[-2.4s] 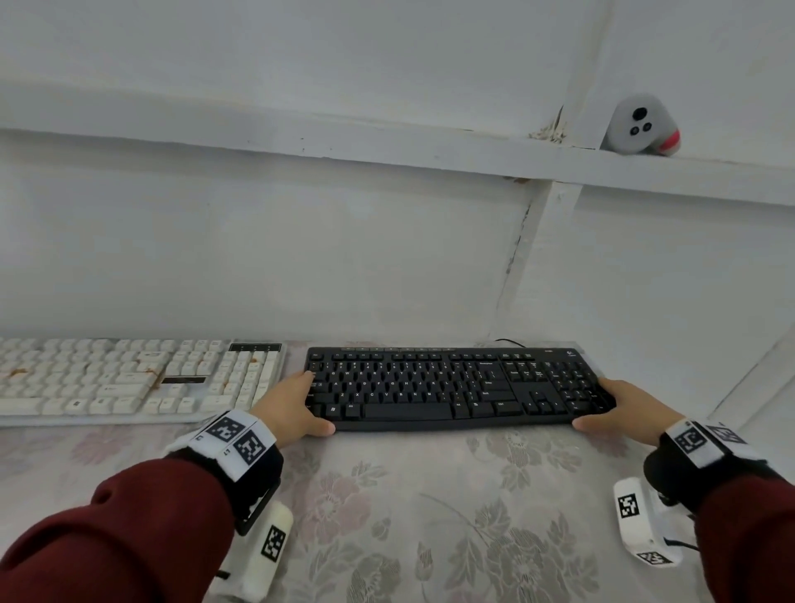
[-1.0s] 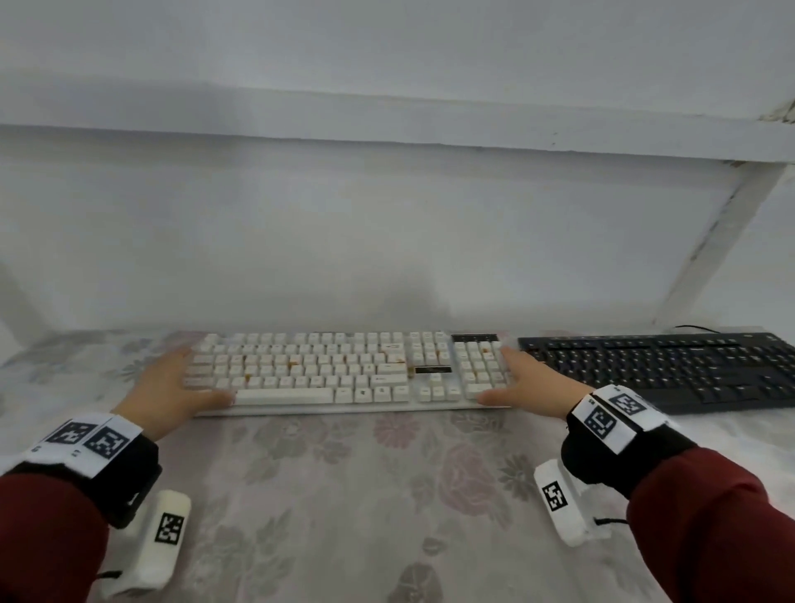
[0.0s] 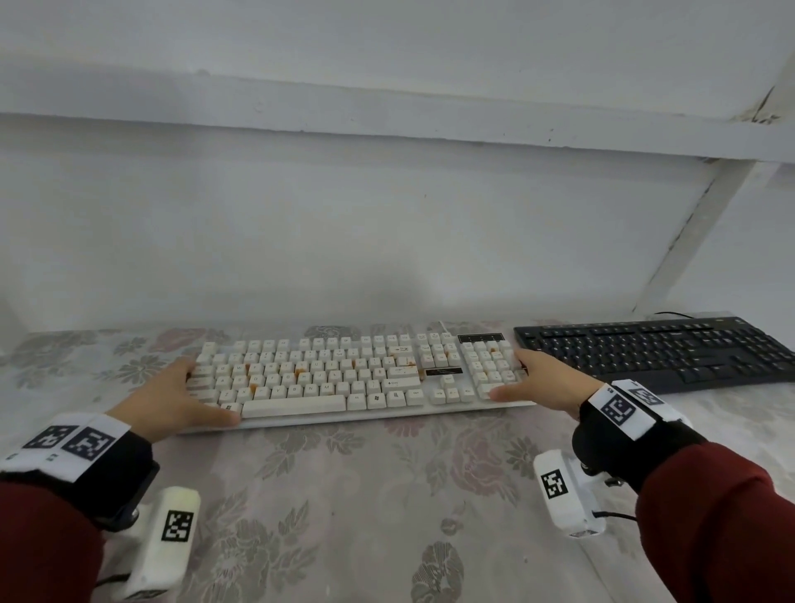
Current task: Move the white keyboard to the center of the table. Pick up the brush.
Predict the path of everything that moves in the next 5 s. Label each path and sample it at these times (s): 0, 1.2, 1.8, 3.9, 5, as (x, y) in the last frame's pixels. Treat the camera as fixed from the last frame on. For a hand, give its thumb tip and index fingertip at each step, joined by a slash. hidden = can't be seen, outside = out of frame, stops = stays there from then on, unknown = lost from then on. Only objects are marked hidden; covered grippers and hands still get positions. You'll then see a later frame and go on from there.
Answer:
white keyboard: (354, 377) (445, 531) (466, 566) outside outside
green brush with yellow bristles: hidden outside outside outside (718, 484)
left hand: (253, 424)/(206, 373) outside/(239, 533) outside/(273, 565) outside outside/(260, 483)
right hand: (488, 400)/(492, 377) (647, 562)/(635, 511) (650, 588)/(652, 514) outside (693, 419)/(691, 417)

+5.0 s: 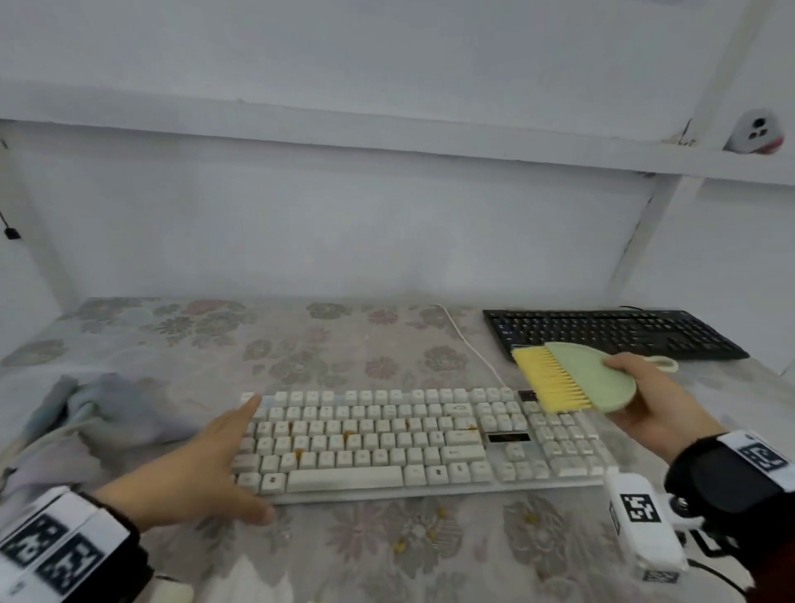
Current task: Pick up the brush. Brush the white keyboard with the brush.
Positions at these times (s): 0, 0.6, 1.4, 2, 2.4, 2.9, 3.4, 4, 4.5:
green brush with yellow bristles: (581, 378) (581, 398) (601, 391) (664, 367) (684, 448) (664, 426) (662, 421) (639, 403) (639, 414)
left hand: (280, 520)/(265, 386) (266, 510)/(268, 384) (252, 520)/(242, 376) (250, 522)/(239, 379) (249, 525)/(254, 391) (251, 522)/(256, 389) (249, 523)/(256, 389) (251, 524)/(249, 384) (252, 521)/(261, 392)
right hand: (598, 361)/(598, 360) (596, 377)/(582, 377) (618, 376)/(607, 375) (703, 357)/(679, 335) (713, 447)/(680, 430) (670, 419)/(657, 377) (670, 409)/(658, 382) (640, 391)/(629, 365) (640, 400)/(627, 373)

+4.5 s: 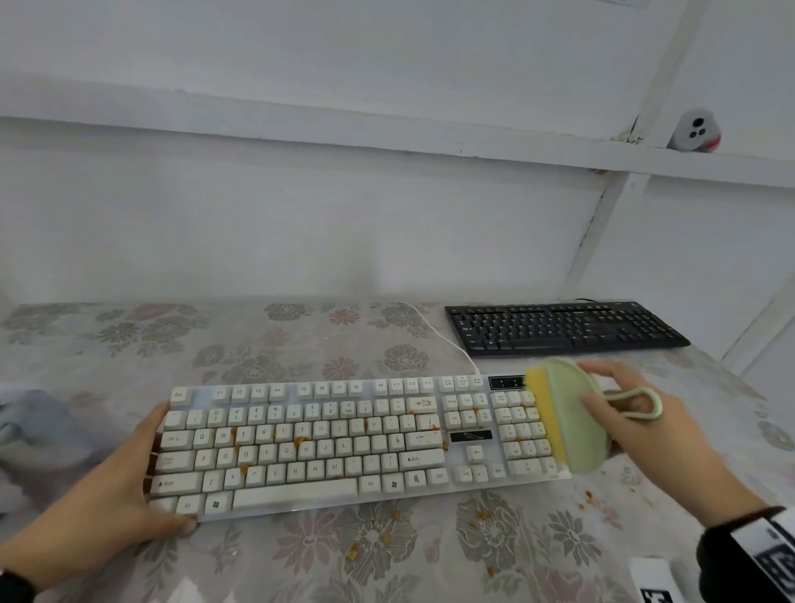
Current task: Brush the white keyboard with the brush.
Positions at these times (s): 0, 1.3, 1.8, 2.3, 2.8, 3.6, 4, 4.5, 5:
green brush with yellow bristles: (570, 414) (570, 409) (566, 434) (566, 444) (541, 422) (557, 438) (514, 414) (522, 419) (517, 357)
right hand: (582, 395)/(570, 369) (575, 364)/(560, 348) (568, 392)/(551, 373) (569, 408)/(552, 389) (545, 395)/(534, 377) (558, 385)/(543, 370) (517, 391)/(504, 371) (526, 393)/(513, 374) (533, 341)/(530, 314)

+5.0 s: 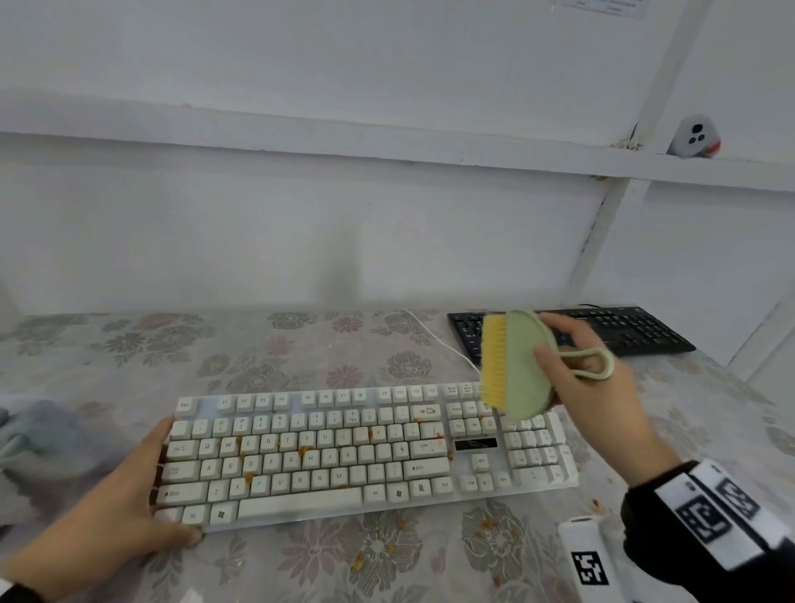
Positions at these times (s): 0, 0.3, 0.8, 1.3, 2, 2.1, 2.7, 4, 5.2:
green brush with yellow bristles: (520, 364) (526, 428) (515, 430) (509, 433) (497, 449) (505, 464) (506, 447) (481, 416) (468, 377)
right hand: (536, 348)/(532, 322) (530, 383)/(515, 367) (512, 394)/(498, 378) (510, 402)/(494, 386) (496, 410)/(480, 396) (498, 411)/(482, 397) (504, 395)/(489, 379) (488, 378)/(475, 360) (479, 361)/(473, 333)

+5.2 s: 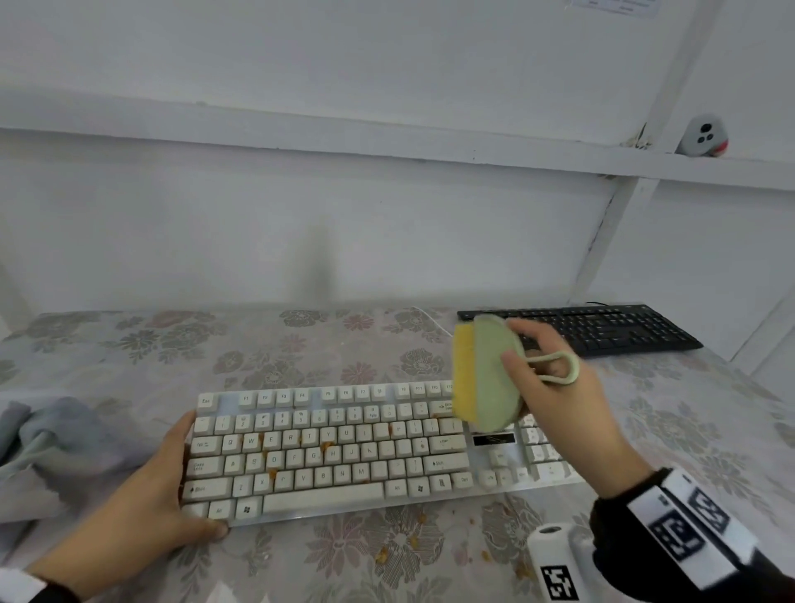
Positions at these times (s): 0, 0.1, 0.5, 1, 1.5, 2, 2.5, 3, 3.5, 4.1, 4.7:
green brush with yellow bristles: (491, 373) (480, 412) (498, 380) (510, 416) (497, 460) (468, 433) (469, 413) (477, 389) (481, 370) (473, 400) (456, 463)
right hand: (501, 357)/(495, 330) (490, 382)/(478, 362) (512, 358)/(505, 332) (524, 379)/(514, 356) (503, 403)/(488, 386) (481, 400)/(468, 379) (484, 387)/(472, 365) (492, 368)/(483, 342) (502, 345)/(496, 321) (491, 357)/(480, 339) (457, 403)/(443, 388)

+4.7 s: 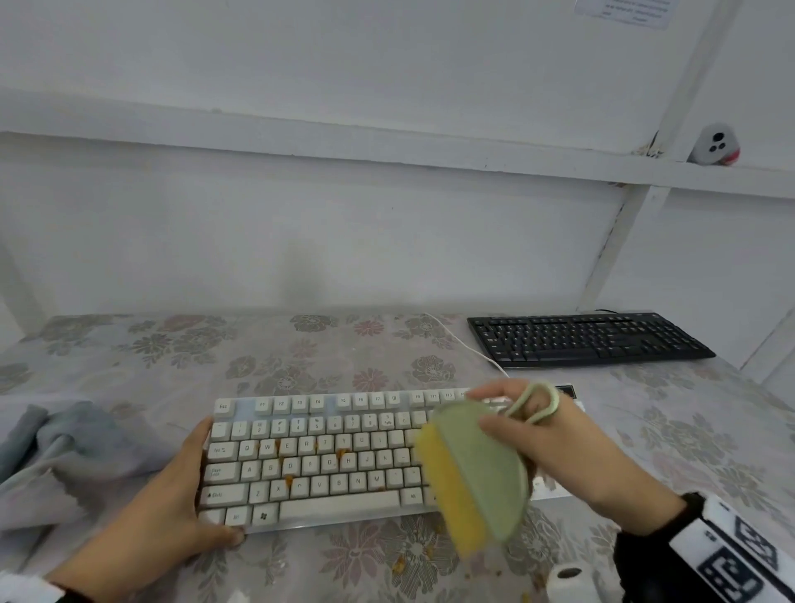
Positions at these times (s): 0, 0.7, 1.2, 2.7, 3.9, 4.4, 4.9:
green brush with yellow bristles: (476, 472) (470, 442) (452, 476) (431, 401) (419, 396) (418, 437) (395, 488)
right hand: (476, 412)/(462, 397) (479, 390)/(466, 374) (454, 420)/(441, 408) (448, 376)/(439, 355) (438, 373)/(431, 352) (432, 385)/(419, 371) (402, 432)/(388, 420)

